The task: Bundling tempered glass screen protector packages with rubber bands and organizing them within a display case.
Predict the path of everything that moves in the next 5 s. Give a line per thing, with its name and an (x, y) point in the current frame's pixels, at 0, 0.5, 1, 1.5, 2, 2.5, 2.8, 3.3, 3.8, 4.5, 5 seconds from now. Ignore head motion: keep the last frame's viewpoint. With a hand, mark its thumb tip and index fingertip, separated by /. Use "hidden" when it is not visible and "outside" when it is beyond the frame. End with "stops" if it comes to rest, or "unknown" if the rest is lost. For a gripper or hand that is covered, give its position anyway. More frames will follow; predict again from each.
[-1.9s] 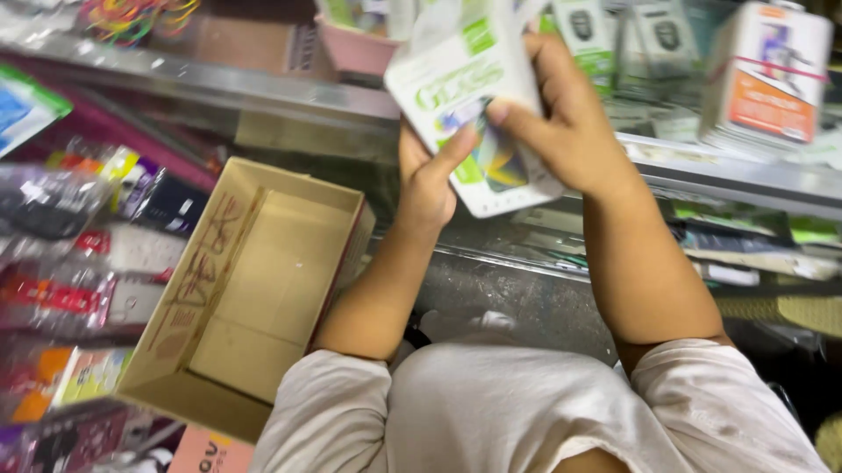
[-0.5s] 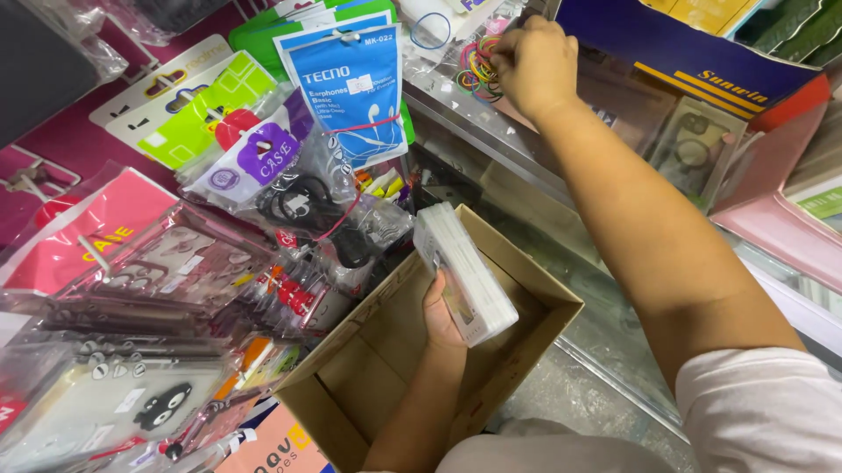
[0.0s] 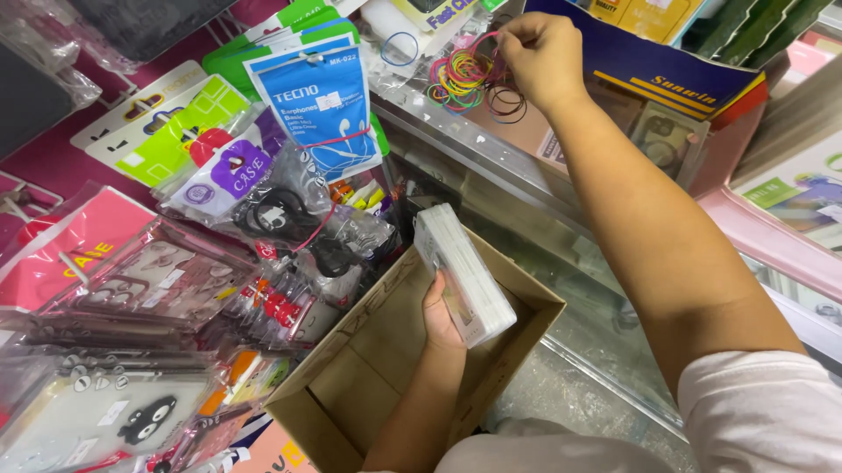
stack of green-and-white tempered glass packs: (466, 273) (467, 243) (547, 261) (673, 336) (737, 304) (765, 326) (778, 347) (777, 341) (784, 354) (823, 379) outside
pink rubber band: (489, 50) (510, 189) (608, 259) (726, 343) outside (826, 430) outside (821, 402) (788, 366) (821, 395) outside
left hand: (438, 273)/(458, 255) (438, 244)/(465, 224) (510, 264)/(572, 248) (629, 331)/(685, 320) (713, 325)/(708, 274) (740, 345)/(714, 286) (744, 361)/(736, 303) (790, 429)/(805, 408) (758, 349)/outside (803, 378)/(791, 332) outside
right hand: (503, 35)/(504, 36) (527, 172)/(526, 181) (642, 394)/(639, 391) (675, 377)/(676, 364) outside (802, 434)/(838, 351) (828, 442)/outside (819, 389)/outside (820, 393)/outside outside outside

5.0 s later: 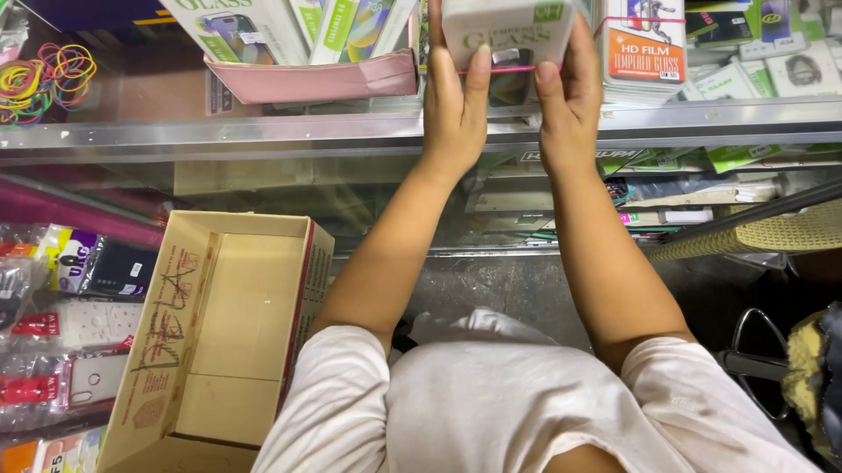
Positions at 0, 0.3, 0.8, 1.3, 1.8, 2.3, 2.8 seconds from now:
stack of green-and-white tempered glass packs: (509, 46) (516, 50) (514, 54) (531, 48) outside outside outside
pink rubber band: (510, 68) (513, 73) (506, 79) (535, 62) outside outside hidden
bundle of orange HD film packs: (642, 46) (642, 46) (642, 46) (642, 46) (642, 46) (626, 62) (620, 33)
left hand: (484, 55)/(437, 1) (491, 74)/(454, 25) (466, 86)/(449, 45) (486, 73)/(478, 41) (621, 41)/(580, 12) (618, 27)/(599, 2) (608, 12)/outside
right hand: (543, 66)/(567, 8) (546, 70)/(551, 26) (546, 68)/(553, 30) (562, 92)/(603, 36) (682, 59)/(716, 15) (628, 78)/outside (637, 40)/outside

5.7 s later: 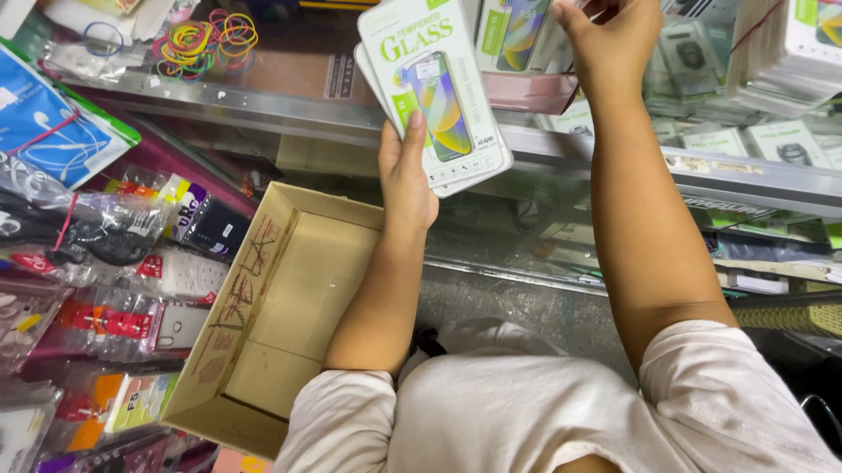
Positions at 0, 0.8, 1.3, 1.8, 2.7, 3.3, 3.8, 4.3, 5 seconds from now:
stack of green-and-white tempered glass packs: (432, 95) (407, 97) (407, 109) (412, 115) (655, 75) (684, 83) (690, 80) (672, 87) (420, 160)
tempered glass pack: (520, 26) (475, 77) hidden hidden hidden hidden hidden hidden hidden
left hand: (415, 119)/(421, 98) (408, 124)/(417, 101) (401, 131)/(397, 103) (395, 130)/(403, 104) (615, 101)/(575, 37) (683, 83)/(654, 33) (651, 96)/(634, 56) (642, 95)/(627, 67) (406, 170)/(412, 146)
right hand: (562, 2)/(589, 2) (524, 31)/(544, 25) unknown

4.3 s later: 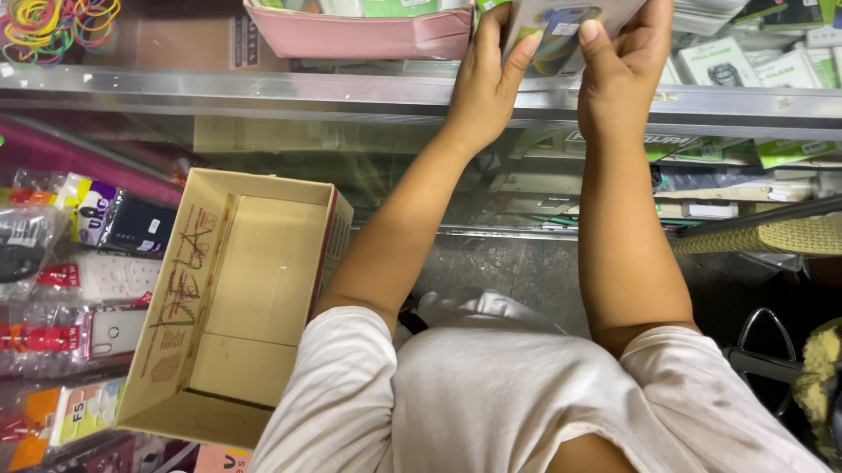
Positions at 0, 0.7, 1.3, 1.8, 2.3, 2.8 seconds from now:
stack of green-and-white tempered glass packs: (563, 26) (321, 142) (283, 147) (288, 135) (294, 135) (276, 130)
tempered glass pack: hidden hidden hidden outside outside (338, 17)
left hand: (533, 40)/(517, 9) (306, 155)/(311, 127) (255, 161)/(274, 135) (259, 149)/(281, 123) (266, 149)/(285, 121) (252, 148)/(271, 117)
right hand: (580, 26)/outside (332, 101)/(338, 49) outside outside outside outside

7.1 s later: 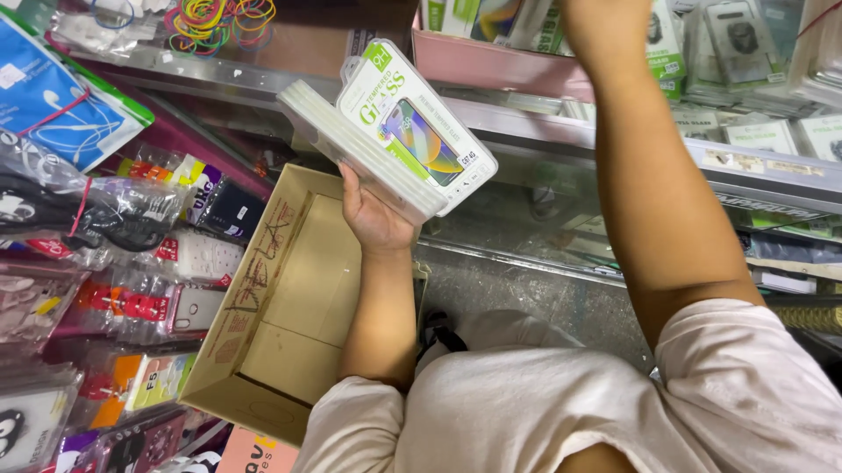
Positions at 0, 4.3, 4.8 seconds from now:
stack of green-and-white tempered glass packs: (388, 142) (408, 151) (430, 146)
tempered glass pack: hidden outside (670, 88)
left hand: (339, 164)/(367, 125) (356, 169)/(382, 133) (378, 161)/(406, 128)
right hand: outside outside (713, 43)/(712, 43)

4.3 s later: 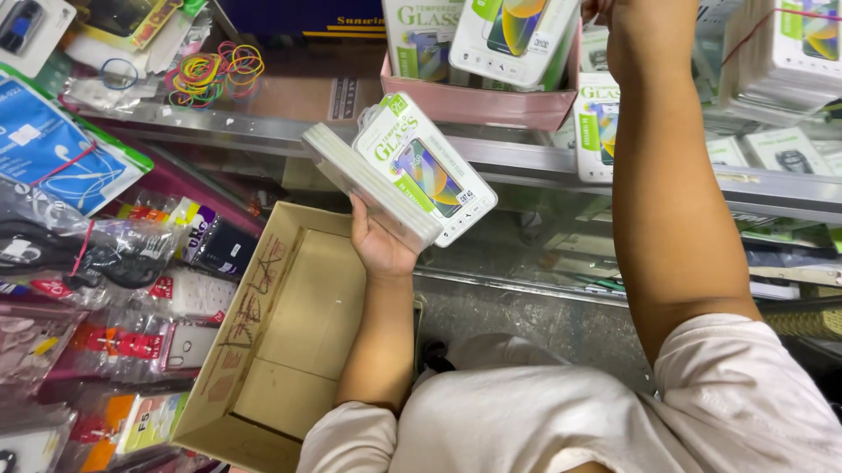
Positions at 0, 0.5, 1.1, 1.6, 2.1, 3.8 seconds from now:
stack of green-and-white tempered glass packs: (399, 177) (420, 171) (404, 185) (394, 187) (424, 172) (401, 189)
tempered glass pack: (513, 29) (638, 107) (623, 132) (623, 132) hidden hidden
tempered glass pack: (424, 39) (424, 39) (440, 30) (491, 4) (658, 85) hidden
tempered glass pack: hidden hidden hidden (428, 36) (428, 36) (650, 48)
left hand: (351, 197)/(374, 163) (371, 188)/(396, 157) (356, 207)/(375, 170) (347, 207)/(368, 172) (376, 190)/(401, 157) (352, 209)/(375, 175)
right hand: outside/(618, 2) (675, 64)/(674, 64) (467, 44)/outside outside (720, 32)/(714, 25) (740, 3)/(731, 8)

